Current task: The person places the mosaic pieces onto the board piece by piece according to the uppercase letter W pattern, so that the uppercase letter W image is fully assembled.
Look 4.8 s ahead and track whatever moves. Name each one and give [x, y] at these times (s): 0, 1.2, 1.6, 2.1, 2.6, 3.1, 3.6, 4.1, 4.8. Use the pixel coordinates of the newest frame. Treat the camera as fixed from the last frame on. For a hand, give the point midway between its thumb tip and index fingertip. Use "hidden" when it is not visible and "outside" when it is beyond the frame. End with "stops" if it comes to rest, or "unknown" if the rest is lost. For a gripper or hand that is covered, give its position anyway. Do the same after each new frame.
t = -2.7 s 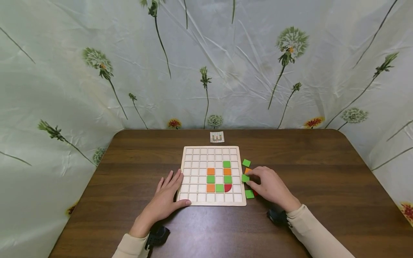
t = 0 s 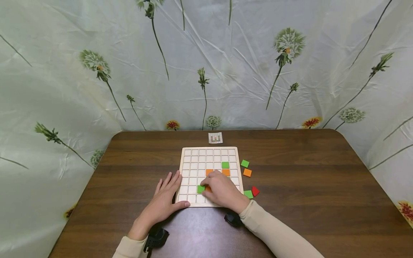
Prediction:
red quarter-circle tile: [256, 191] [256, 191] [256, 191] [256, 191] [256, 191] [255, 190] [256, 189] [253, 184] [235, 180]
right hand: [200, 191] [212, 186] [231, 181] [243, 185] [250, 190] [251, 192] [254, 193] [252, 188] [234, 183]

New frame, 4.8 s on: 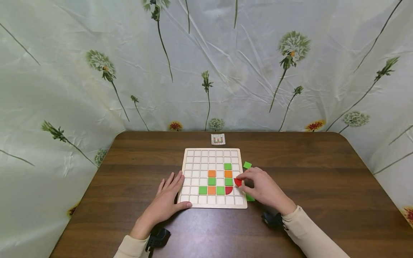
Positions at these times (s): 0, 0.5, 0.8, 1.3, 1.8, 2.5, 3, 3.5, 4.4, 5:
red quarter-circle tile: [238, 182] [225, 183] [217, 186] [206, 188] [199, 189] [195, 190] stops
right hand: [237, 185] [223, 186] [215, 188] [204, 190] [198, 191] [191, 193] [192, 191] [194, 192] [225, 177] [241, 174]

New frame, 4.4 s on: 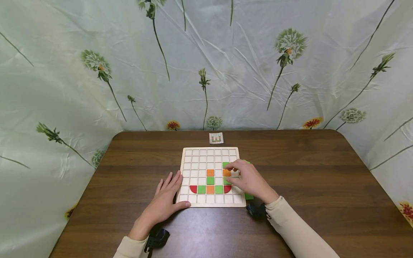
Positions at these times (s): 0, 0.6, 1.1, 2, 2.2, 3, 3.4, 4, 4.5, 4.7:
right hand: [223, 176] [240, 173] [246, 174] [248, 174] [248, 175] [248, 174] [247, 167] [246, 164] [246, 163] [243, 163]

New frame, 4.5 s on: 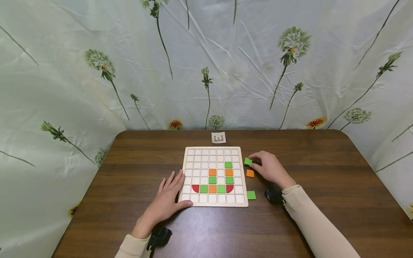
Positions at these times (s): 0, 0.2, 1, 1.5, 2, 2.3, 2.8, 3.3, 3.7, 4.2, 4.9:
green square tile: [248, 161] [246, 162] [222, 168] [208, 174] [200, 177] [197, 179] stops
right hand: [248, 163] [245, 163] [221, 170] [205, 175] [198, 179] [195, 180] [194, 180] [194, 181] [196, 180] [216, 177] [242, 183]

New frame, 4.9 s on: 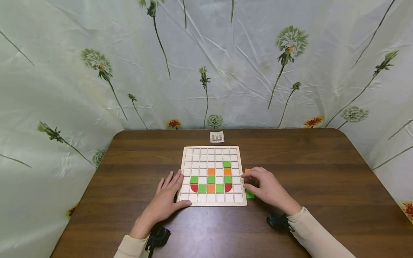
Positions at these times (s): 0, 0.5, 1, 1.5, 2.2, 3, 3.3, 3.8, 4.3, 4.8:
orange square tile: [248, 171] [248, 171] [248, 171] [248, 171] [248, 171] [248, 171] [248, 172] [248, 173] [239, 171] [218, 169]
right hand: [241, 183] [247, 193] [249, 196] [249, 197] [249, 197] [249, 182] [248, 176] [248, 175] [239, 173] [217, 171]

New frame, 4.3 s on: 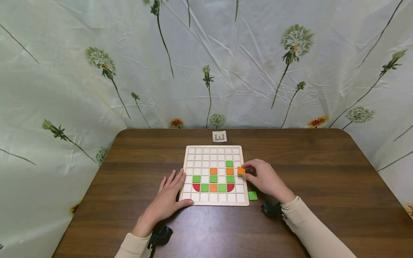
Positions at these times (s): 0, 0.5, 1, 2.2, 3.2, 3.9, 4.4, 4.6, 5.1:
orange square tile: [241, 171] [221, 168] [207, 168] [197, 170] stops
green square tile: [253, 196] [253, 196] [253, 196] [253, 196] [253, 196] [253, 196] [253, 194] [253, 195] [251, 186]
right hand: [241, 173] [220, 170] [206, 169] [196, 172] [232, 174] [248, 191] [251, 196] [251, 197] [250, 188]

